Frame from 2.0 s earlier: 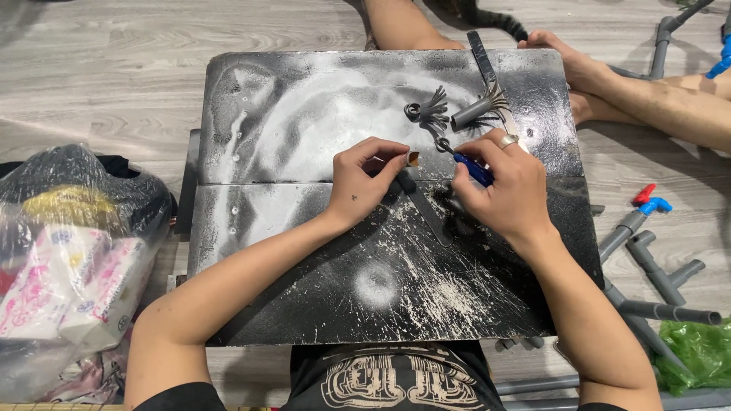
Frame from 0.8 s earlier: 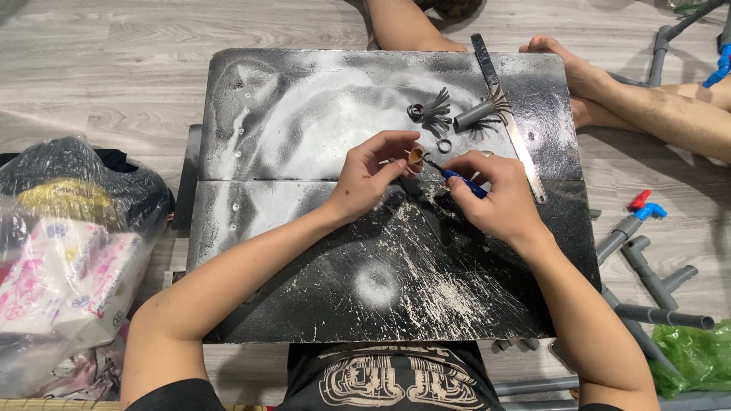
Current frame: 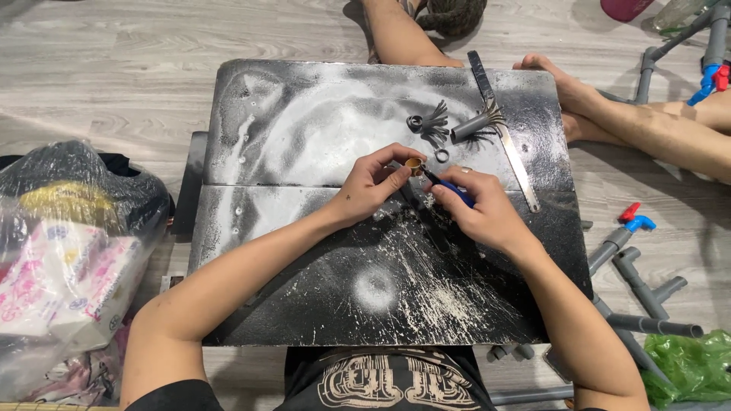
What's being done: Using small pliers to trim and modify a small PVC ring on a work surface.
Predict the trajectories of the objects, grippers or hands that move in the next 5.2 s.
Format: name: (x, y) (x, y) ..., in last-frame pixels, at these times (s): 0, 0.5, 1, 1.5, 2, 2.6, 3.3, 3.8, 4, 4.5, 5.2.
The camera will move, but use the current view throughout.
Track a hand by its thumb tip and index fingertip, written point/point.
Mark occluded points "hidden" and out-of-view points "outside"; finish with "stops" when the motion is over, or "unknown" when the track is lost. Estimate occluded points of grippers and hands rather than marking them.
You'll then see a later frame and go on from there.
right hand: (437, 186)/(433, 193) (434, 183)/(436, 212) (432, 183)/(432, 212) (432, 183)/(434, 212) (432, 182)/(433, 210) (432, 183)/(432, 210) (431, 187)/(428, 209) (431, 187)/(422, 193) stops

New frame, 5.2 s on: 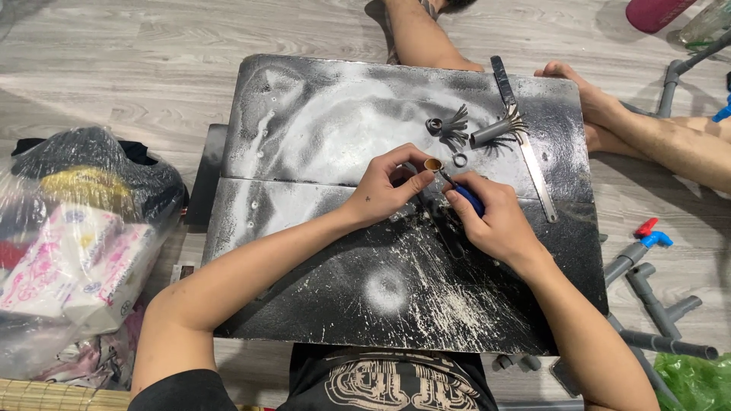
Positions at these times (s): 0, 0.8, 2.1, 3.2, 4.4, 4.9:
blue-handled cutting pliers: (463, 193) (461, 192) (456, 196) (439, 198) (439, 181) (439, 181)
small gray PVC ring with orange-brown lining: (433, 164) (433, 164) (430, 165) (434, 170) (408, 157) (421, 149)
left hand: (434, 171)/(440, 164) (435, 170)/(442, 159) (437, 173)/(444, 155) (438, 176)/(440, 153) (413, 164)/(410, 146) (424, 156)/(423, 139)
right hand: (451, 190)/(443, 192) (451, 189)/(445, 192) (444, 197)/(442, 192) (457, 217)/(460, 160) (635, 300)/(635, 316) (598, 324)/(609, 338)

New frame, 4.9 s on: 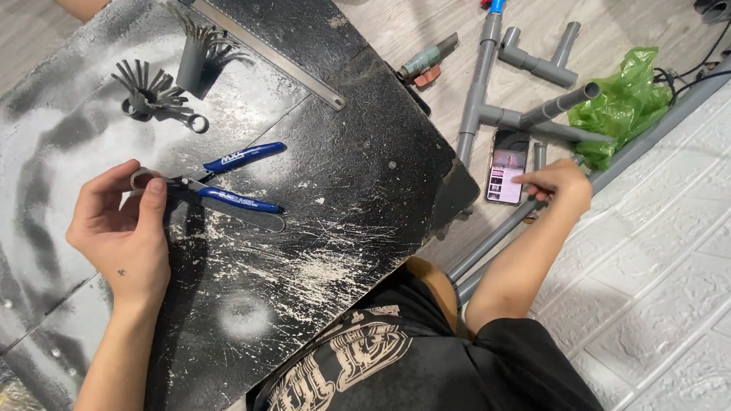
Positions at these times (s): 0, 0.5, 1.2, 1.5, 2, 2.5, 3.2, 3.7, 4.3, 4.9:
blue-handled cutting pliers: (219, 179) (219, 179) (219, 179) (219, 179) (219, 179) (255, 180) (274, 200) (332, 193) (267, 185) (232, 172)
small gray PVC ring with orange-brown lining: (144, 180) (158, 173) (165, 169) (164, 174) (139, 166) (89, 181) (96, 174) (171, 178) (156, 207) (124, 220)
left hand: (160, 184)/(136, 167) (174, 178)/(151, 159) (179, 176)/(160, 156) (179, 180)/(159, 160) (156, 165)/(144, 153) (63, 184)/(62, 151) (71, 171)/(77, 149) (164, 181)/(172, 154) (176, 210)/(160, 190) (144, 222)/(114, 197)
right hand: (517, 184)/(532, 193) (542, 185)/(538, 195) (536, 194)/(539, 201) (557, 208)/(553, 211) (299, 247)/(308, 215) (275, 237)/(272, 225) (288, 214)/(294, 193) (305, 211)/(325, 210) (234, 208)/(258, 235) (183, 203)/(172, 190)

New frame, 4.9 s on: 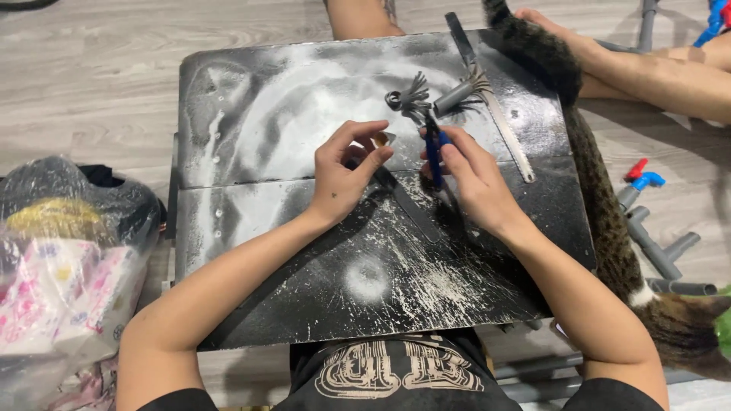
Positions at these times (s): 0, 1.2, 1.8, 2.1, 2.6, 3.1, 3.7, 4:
blue-handled cutting pliers: (434, 148) (450, 160) (438, 162) (436, 161) (434, 163) (454, 152) (440, 165) (439, 163)
small gray PVC ring with orange-brown lining: (383, 139) (398, 136) (402, 146) (402, 147) (402, 145) (398, 136) (404, 143) (405, 146)
left hand: (395, 147)/(388, 122) (402, 144)/(394, 127) (407, 156)/(396, 140) (408, 156)/(395, 141) (407, 154)/(398, 141) (402, 147)/(396, 132) (411, 153)/(401, 136) (412, 155)/(402, 141)
right hand: (445, 143)/(424, 135) (436, 161)/(434, 143) (428, 162)/(438, 130) (428, 161)/(438, 131) (428, 160)/(441, 138) (442, 148)/(459, 124) (429, 161)/(444, 134) (432, 162)/(442, 136)

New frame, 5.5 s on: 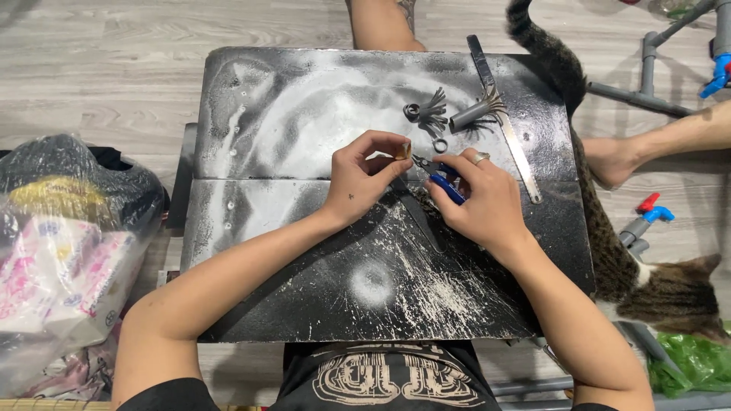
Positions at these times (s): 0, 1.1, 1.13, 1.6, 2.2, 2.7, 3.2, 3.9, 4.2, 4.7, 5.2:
blue-handled cutting pliers: (443, 180) (443, 179) (444, 179) (445, 182) (446, 179) (448, 174) (453, 170) (448, 178) (447, 177) (447, 179) (457, 173)
left hand: (412, 161)/(407, 136) (415, 166)/(403, 152) (415, 166)/(402, 152) (414, 166)/(401, 153) (415, 158)/(408, 135) (416, 161)/(410, 145) (407, 151)/(408, 132) (390, 138)/(396, 130) (385, 137)/(392, 129) (396, 145)/(406, 132) (406, 155)/(410, 148)
right hand: (432, 186)/(436, 162) (428, 183)/(434, 163) (428, 184)/(434, 164) (430, 185)/(432, 171) (429, 182)/(435, 163) (434, 180)/(439, 156) (440, 174)/(443, 148) (437, 182)/(438, 167) (437, 183)/(437, 167) (433, 183)/(436, 165) (442, 173)/(449, 163)

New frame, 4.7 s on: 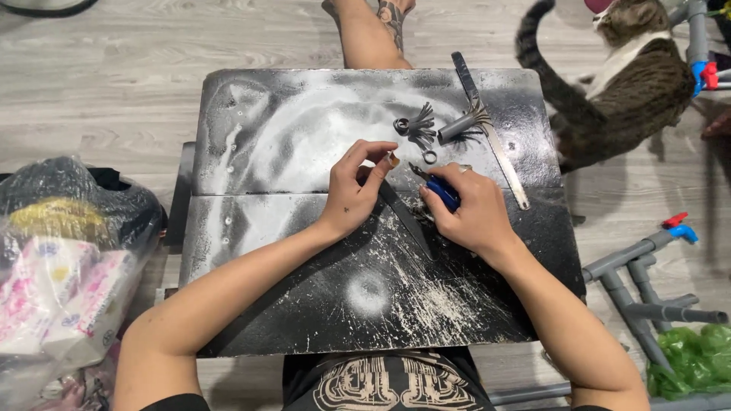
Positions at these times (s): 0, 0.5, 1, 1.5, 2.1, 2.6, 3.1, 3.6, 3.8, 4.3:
small gray PVC ring with orange-brown lining: (391, 160) (403, 169) stops
left hand: (388, 155)/(397, 143) (398, 165)/(402, 159) (393, 163)/(399, 152) (395, 166)/(401, 158) (394, 166)/(400, 158) (396, 166)/(403, 159) (410, 176)/(402, 164) stops
right hand: (424, 192)/(427, 174) (432, 182)/(439, 172) (428, 182)/(437, 169) (427, 182)/(438, 169) (424, 183)/(435, 169) (425, 181)/(434, 168) (425, 182)/(434, 170) (422, 181)/(434, 169) (423, 184)/(435, 169) (421, 182)/(439, 165)

